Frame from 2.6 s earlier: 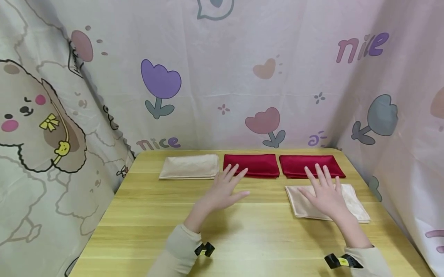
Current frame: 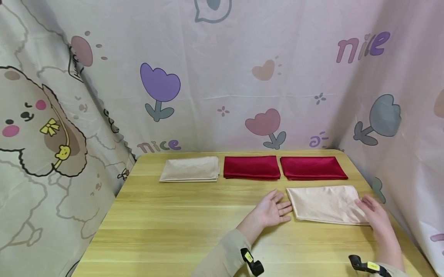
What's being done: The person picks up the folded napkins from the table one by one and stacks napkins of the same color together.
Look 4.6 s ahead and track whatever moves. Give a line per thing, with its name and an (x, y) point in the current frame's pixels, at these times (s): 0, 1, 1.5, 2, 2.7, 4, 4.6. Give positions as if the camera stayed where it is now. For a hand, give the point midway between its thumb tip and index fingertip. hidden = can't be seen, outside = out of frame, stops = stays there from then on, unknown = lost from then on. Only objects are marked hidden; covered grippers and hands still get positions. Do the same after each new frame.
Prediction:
folded cream napkin: (327, 205) (327, 204) (328, 204) (327, 205) (328, 206) (319, 197) (310, 191)
left hand: (278, 194) (297, 196) (302, 202) (304, 204) (304, 206) (292, 195) (281, 189)
right hand: (362, 199) (356, 198) (354, 195) (350, 199) (348, 200) (339, 197) (332, 192)

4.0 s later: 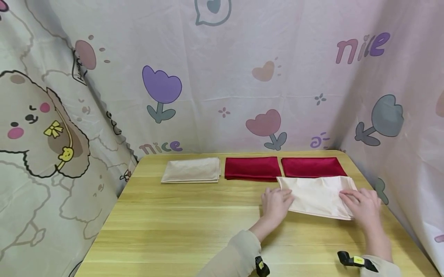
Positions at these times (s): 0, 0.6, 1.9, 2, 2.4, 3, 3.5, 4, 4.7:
folded cream napkin: (319, 197) (310, 191) (268, 181) (265, 180) (253, 178) (238, 174) (226, 172) (213, 168) (201, 165)
left hand: (293, 196) (281, 189) (240, 180) (237, 179) (225, 177) (210, 172) (197, 168) (183, 165) (173, 162)
right hand: (341, 197) (333, 193) (289, 184) (286, 183) (273, 182) (256, 177) (244, 176) (230, 174) (218, 169)

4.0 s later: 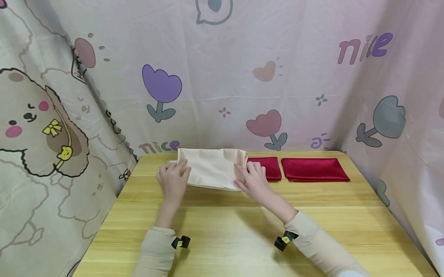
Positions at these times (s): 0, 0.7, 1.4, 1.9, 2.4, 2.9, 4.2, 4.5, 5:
folded cream napkin: (213, 168) (201, 165) (192, 162) (190, 161) (189, 162) (188, 163) (190, 165) stops
left hand: (183, 165) (172, 162) (166, 161) (164, 160) (163, 160) (162, 161) (164, 164) stops
right hand: (230, 174) (218, 169) (209, 165) (207, 164) (206, 165) (204, 165) stops

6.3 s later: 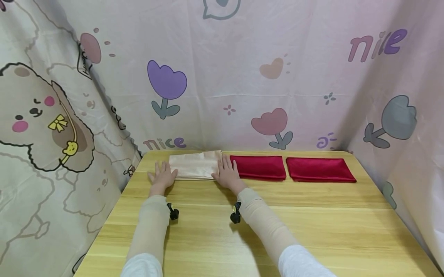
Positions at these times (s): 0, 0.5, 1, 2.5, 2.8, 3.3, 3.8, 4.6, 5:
left hand: (166, 166) (163, 166) (159, 166) (178, 161) (185, 159) (200, 155) (213, 154) (219, 158) (223, 162)
right hand: (210, 167) (214, 166) (221, 169) (237, 170) (244, 169) unknown

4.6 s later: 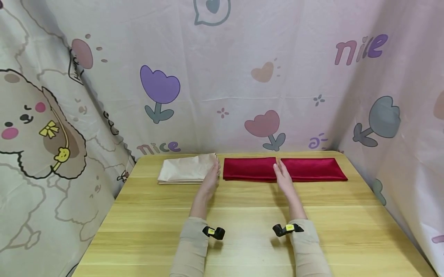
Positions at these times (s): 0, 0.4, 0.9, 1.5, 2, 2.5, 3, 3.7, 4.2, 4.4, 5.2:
left hand: (213, 161) (217, 164) (221, 163) (222, 163) (225, 165) (227, 169) stops
right hand: (275, 162) (277, 163) (276, 161) (268, 165) (264, 169) (263, 174) (264, 176) (263, 175) (262, 174) (262, 174) (265, 172)

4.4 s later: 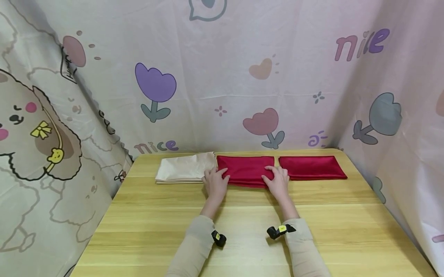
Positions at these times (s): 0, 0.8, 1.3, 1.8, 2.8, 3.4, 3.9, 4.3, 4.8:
folded red napkin: (246, 171) (249, 168) (252, 166) (260, 166) (279, 165) (288, 164) (295, 164) (300, 162) (306, 161)
left hand: (224, 172) (226, 171) (230, 169) (236, 171) (254, 172) (265, 171) (271, 171) (276, 169) (281, 167)
right hand: (260, 173) (264, 171) (269, 169) (277, 169) (297, 169) (308, 168) (316, 166) (320, 165) (326, 163)

